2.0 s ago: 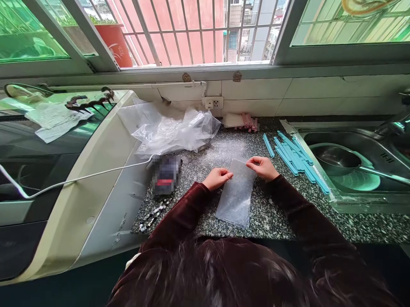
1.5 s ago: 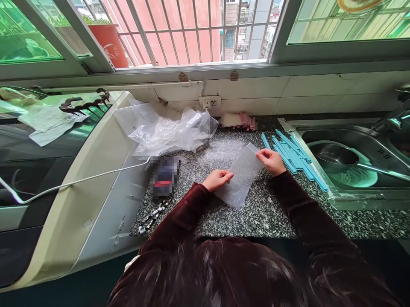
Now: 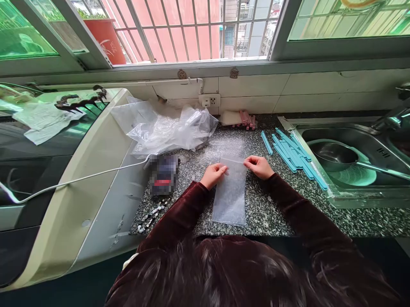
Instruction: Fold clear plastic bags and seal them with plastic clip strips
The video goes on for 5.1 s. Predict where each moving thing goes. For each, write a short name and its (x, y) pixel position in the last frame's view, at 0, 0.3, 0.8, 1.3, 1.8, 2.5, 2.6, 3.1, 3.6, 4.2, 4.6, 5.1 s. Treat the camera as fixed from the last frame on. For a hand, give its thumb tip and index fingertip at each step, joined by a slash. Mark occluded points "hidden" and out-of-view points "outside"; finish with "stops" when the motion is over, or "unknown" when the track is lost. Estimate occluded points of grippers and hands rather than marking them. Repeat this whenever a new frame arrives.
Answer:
folded clear plastic bag: (231, 192) (227, 189) (223, 193) stops
turquoise plastic clip strip: (266, 142) (266, 142) (264, 145) (236, 151) (225, 161) (226, 165) stops
left hand: (229, 166)/(228, 170) (224, 164)/(224, 167) (221, 161)/(221, 169) (220, 161)/(219, 166) (218, 164)/(220, 167) (222, 161)/(220, 169) (224, 163)/(222, 170) (225, 166)/(220, 168) (222, 160)/(221, 168) (217, 158)/(218, 167) stops
right hand: (241, 163)/(244, 166) (262, 150)/(264, 153) (268, 151)/(269, 153) (246, 159)/(248, 161) (240, 167)/(241, 166) (236, 171)/(236, 166) (235, 173)/(236, 167) (237, 171)/(237, 169) stops

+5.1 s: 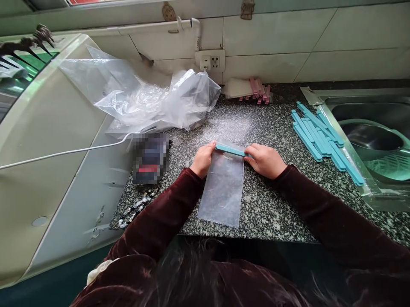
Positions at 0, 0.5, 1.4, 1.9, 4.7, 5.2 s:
turquoise plastic clip strip: (230, 150) (230, 148) (231, 146) (233, 145) (249, 139) (252, 142)
left hand: (218, 137)/(219, 150) (216, 136)/(219, 148) (211, 134)/(217, 148) (207, 133)/(214, 145) unknown
right hand: (245, 156)/(245, 156) (245, 154)/(245, 154) (250, 148)/(248, 148) (255, 145)/(253, 145) (262, 138)/(265, 135) (255, 144)/(256, 139)

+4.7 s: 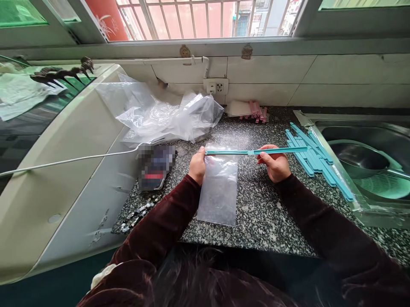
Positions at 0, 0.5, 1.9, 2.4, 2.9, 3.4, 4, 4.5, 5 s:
folded clear plastic bag: hidden (218, 191) (217, 198) (227, 193) (222, 192) (221, 189) (223, 189) (223, 191) (222, 197)
turquoise plastic clip strip: (247, 153) (250, 156) (242, 163) (251, 157) (248, 162) (244, 162) (239, 161) (238, 160) (232, 160)
right hand: (258, 152)/(261, 150) (252, 158)/(254, 153) (244, 167)/(245, 166) (252, 159)/(255, 159) (247, 165)/(250, 164) (247, 168)/(249, 162) (252, 165)/(254, 164) (252, 164)/(252, 161) (246, 168)/(243, 165)

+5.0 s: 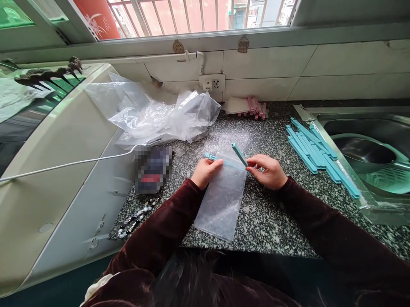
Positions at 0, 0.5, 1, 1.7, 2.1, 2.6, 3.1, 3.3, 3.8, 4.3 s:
folded clear plastic bag: (222, 198) (221, 199) (224, 200) (229, 199) (230, 198) (232, 200) (233, 199) (234, 200) (234, 185) (246, 165)
turquoise plastic clip strip: (231, 159) (230, 160) (227, 161) (229, 162) (228, 162) (232, 165) (231, 165) (232, 165) (240, 152) (258, 137)
left hand: (226, 160)/(222, 167) (229, 162)/(224, 168) (229, 163)/(224, 171) (227, 158)/(220, 166) (225, 156)/(215, 166) (230, 162)/(226, 163) (231, 163)/(224, 164) (230, 163)/(224, 165) (232, 169)/(228, 175) (236, 173)/(225, 180)
right hand: (247, 167)/(243, 164) (243, 170)/(239, 166) (242, 170)/(237, 165) (243, 169)/(237, 166) (242, 170)/(238, 165) (242, 170)/(244, 168) (242, 170)/(244, 169) (243, 170)/(244, 170) (250, 160)/(252, 161) (263, 147)/(266, 148)

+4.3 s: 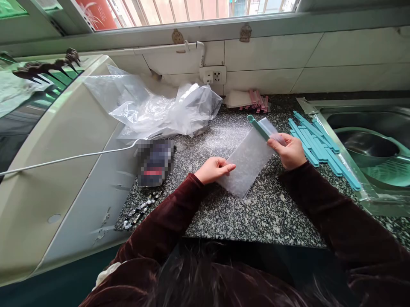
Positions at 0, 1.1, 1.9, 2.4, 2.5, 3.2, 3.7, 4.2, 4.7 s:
folded clear plastic bag: (248, 159) (234, 170) (232, 167) (247, 107) (247, 101) (250, 98) stops
turquoise plastic clip strip: (260, 130) (223, 141) (229, 141) (261, 94) (267, 91) (271, 101) stops
left hand: (237, 166)/(226, 174) (217, 144)/(213, 145) (225, 138)/(223, 142) (231, 115)/(230, 115) (229, 108)/(227, 109) (234, 117)/(235, 114) (208, 124)/(210, 121) (136, 122)/(127, 118) (141, 122)/(139, 111)
right hand: (265, 141)/(267, 142) (240, 166)/(247, 172) (244, 145)/(245, 145) (265, 108)/(267, 108) (268, 105)/(269, 106) (273, 107)/(272, 114) (226, 110)/(228, 115) (156, 123)/(159, 125) (169, 105)/(154, 94)

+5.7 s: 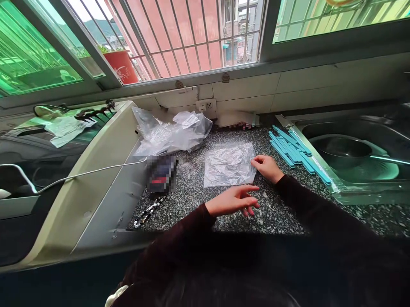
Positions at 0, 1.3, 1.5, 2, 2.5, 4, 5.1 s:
left hand: (254, 195)/(258, 184) (217, 173)/(213, 161) (217, 173)/(213, 162) unknown
right hand: (251, 160)/(252, 165) (248, 171)/(245, 171) (246, 170)/(245, 172) (249, 168)/(249, 171) (251, 166)/(252, 170) (252, 170)/(254, 175) (258, 161)/(257, 162)

